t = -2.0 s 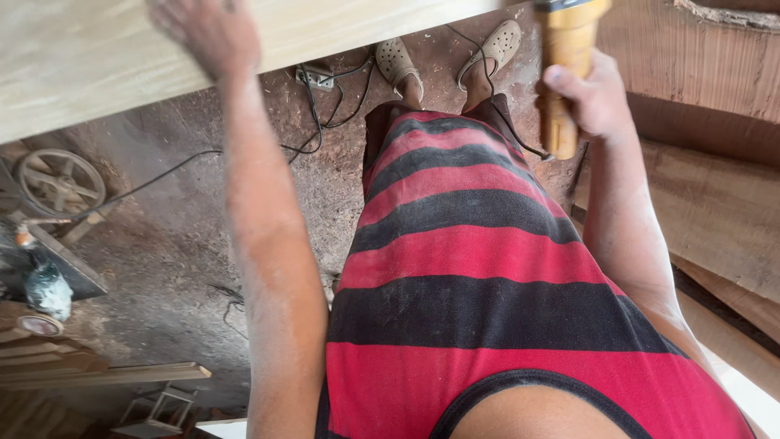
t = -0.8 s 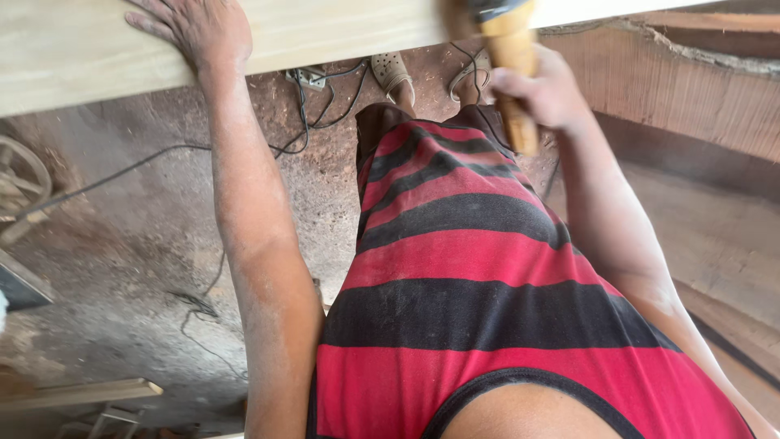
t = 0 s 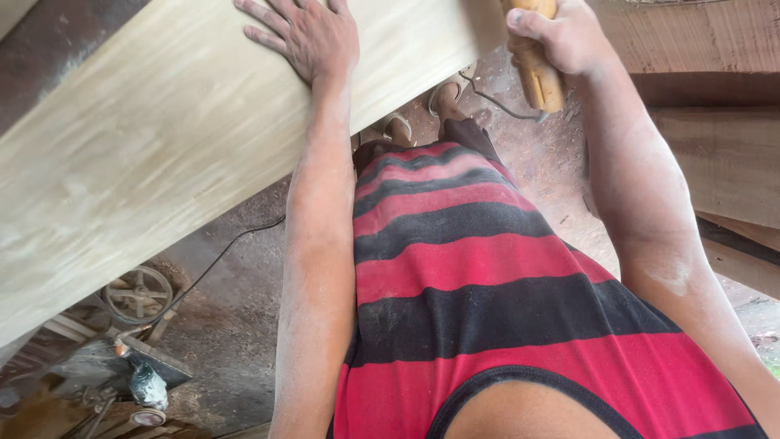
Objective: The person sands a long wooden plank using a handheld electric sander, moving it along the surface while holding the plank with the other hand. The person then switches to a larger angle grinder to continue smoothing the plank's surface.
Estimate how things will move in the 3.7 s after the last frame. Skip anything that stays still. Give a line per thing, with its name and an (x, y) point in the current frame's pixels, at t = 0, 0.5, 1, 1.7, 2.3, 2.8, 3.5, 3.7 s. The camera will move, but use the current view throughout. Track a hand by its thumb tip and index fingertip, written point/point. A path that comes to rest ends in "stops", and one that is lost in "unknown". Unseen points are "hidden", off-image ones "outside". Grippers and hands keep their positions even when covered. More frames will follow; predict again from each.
yellow electric sander: (534, 43) (574, 33) (577, 12) outside outside outside outside outside
right hand: (513, 18)/(518, 20) (555, 5)/(555, 0) outside outside outside outside outside outside

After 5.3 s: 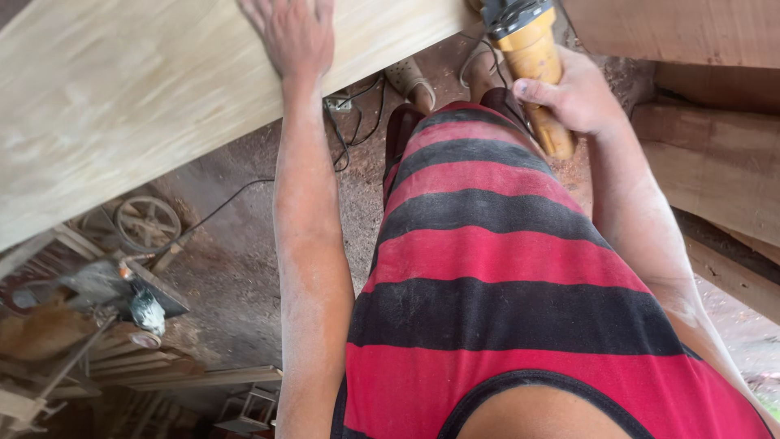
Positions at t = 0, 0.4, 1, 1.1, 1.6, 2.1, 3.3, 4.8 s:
yellow electric sander: (536, 71) (571, 36) (395, 43) (413, 34) (470, 54) (495, 111) (731, 169) outside
long pale wooden plank: (189, 85) (189, 85) (189, 85) (189, 85) (189, 85) (189, 85) (189, 85) (425, 20)
left hand: outside (172, 96)/(127, 92) (313, 90)/(247, 65) (330, 95)/(268, 58) (304, 78)/(284, 32) (292, 76)/(278, 35) (298, 117)/(324, 65) (362, 41)/(380, 6)
right hand: (523, 85)/(527, 67) (555, 28)/(552, 31) (372, 50)/(386, 41) (392, 31)/(405, 31) (456, 73)/(464, 69) (481, 99)/(489, 90) (726, 170)/(719, 146) outside

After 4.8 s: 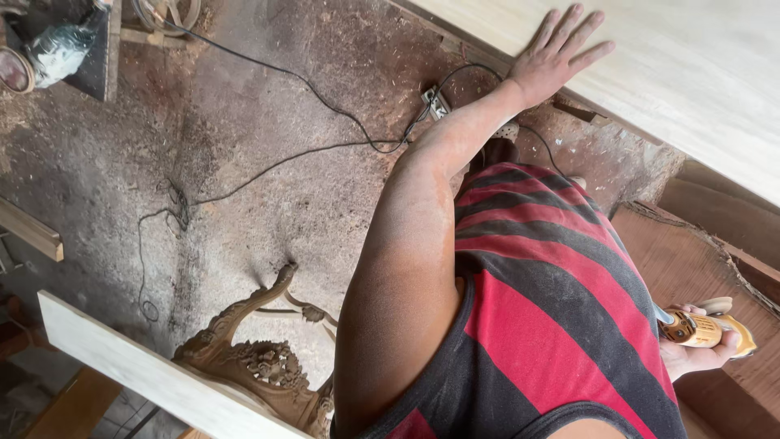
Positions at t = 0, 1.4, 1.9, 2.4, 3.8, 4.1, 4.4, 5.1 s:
yellow electric sander: (704, 330) (664, 334) (642, 348) (646, 292) (633, 287) (627, 289) (629, 283) (651, 245)
long pale wooden plank: (652, 67) hidden hidden hidden outside outside outside outside
right hand: (756, 333)/(730, 310) (692, 339)/(673, 320) (668, 355)/(652, 332) (655, 294)/(637, 274) (654, 287)/(636, 272) (653, 285)/(633, 271) (656, 279)/(632, 266) (690, 251)/(674, 225)

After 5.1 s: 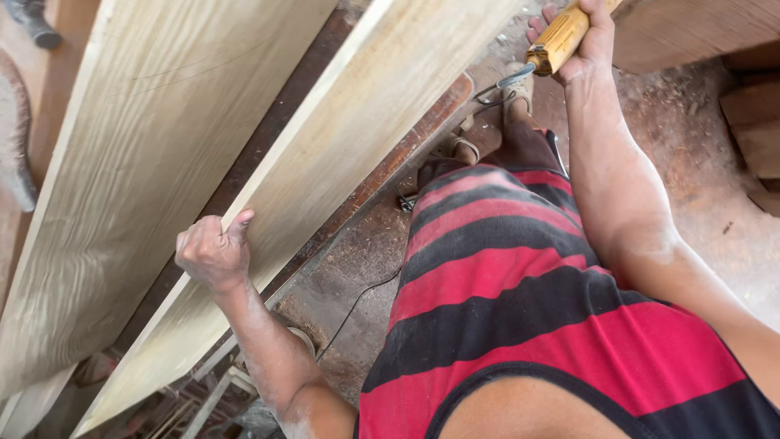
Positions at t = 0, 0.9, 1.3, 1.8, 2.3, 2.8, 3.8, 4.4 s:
yellow electric sander: (569, 29) outside (603, 1) (619, 6) (561, 35) outside outside (362, 287)
long pale wooden plank: (311, 183) (358, 133) (369, 110) (366, 146) (364, 108) (360, 153) stops
left hand: (252, 215)/(222, 246) (224, 226)/(205, 246) (237, 200)/(229, 214) (243, 178)/(238, 195) (207, 176)/(201, 182) (303, 224)/(290, 191) (384, 201)/(362, 196) (414, 340)/(402, 322)
right hand: outside outside outside outside outside outside outside (353, 293)/(356, 285)

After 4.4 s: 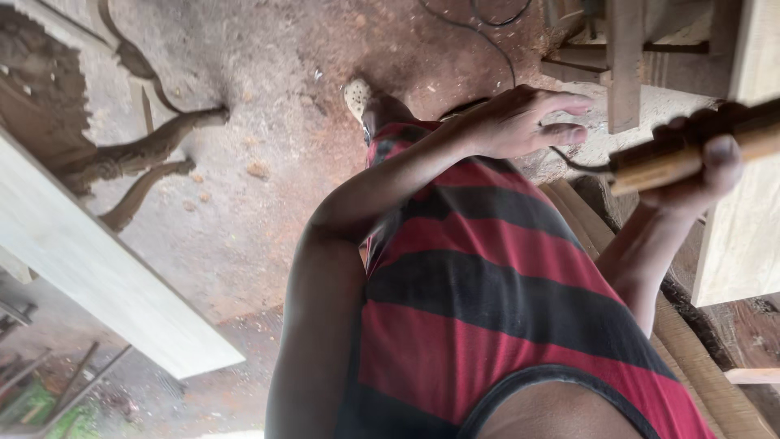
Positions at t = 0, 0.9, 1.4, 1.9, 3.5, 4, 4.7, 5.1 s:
yellow electric sander: (701, 149) (231, 119) (141, 171) (91, 200) hidden hidden hidden hidden
left hand: (584, 137)/(592, 101) (267, 158)/(245, 124) (174, 183)/(163, 189) (118, 187)/(104, 202) unknown
right hand: (720, 138)/(710, 139) (272, 144)/(223, 100) (407, 125)/(415, 100) (397, 50)/(404, 24) outside outside (503, 39)/(517, 54) (525, 42)/(541, 53)

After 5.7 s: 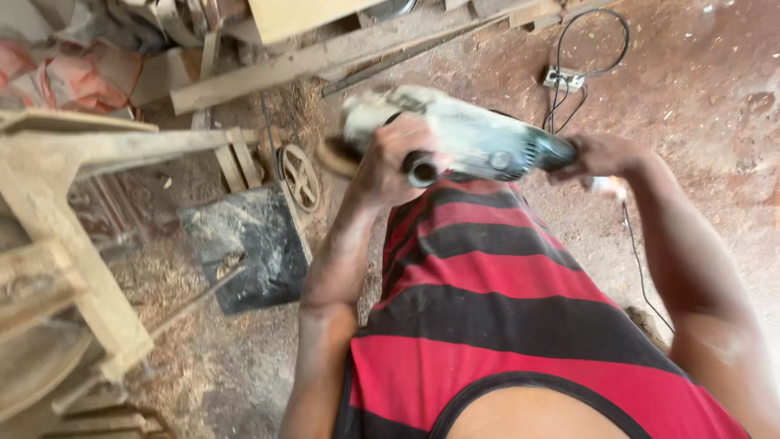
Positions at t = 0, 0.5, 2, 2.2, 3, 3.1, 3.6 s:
large grey-green angle grinder: (451, 137) (549, 36) (355, 103) (375, 80) (412, 32) (425, 35) (375, 53)
left hand: (440, 155)/(425, 163) (475, 9)/outside (287, 131)/(285, 124) (294, 95)/(299, 99) (329, 22)/(329, 25) (342, 31)/(339, 32) (290, 58)/(291, 63)
right hand: (549, 185)/(548, 161) (597, 150)/(604, 137) (387, 130)/(390, 86) (392, 107)/(407, 74) (421, 58)/(448, 38) (440, 66)/(467, 51) (388, 76)/(410, 52)

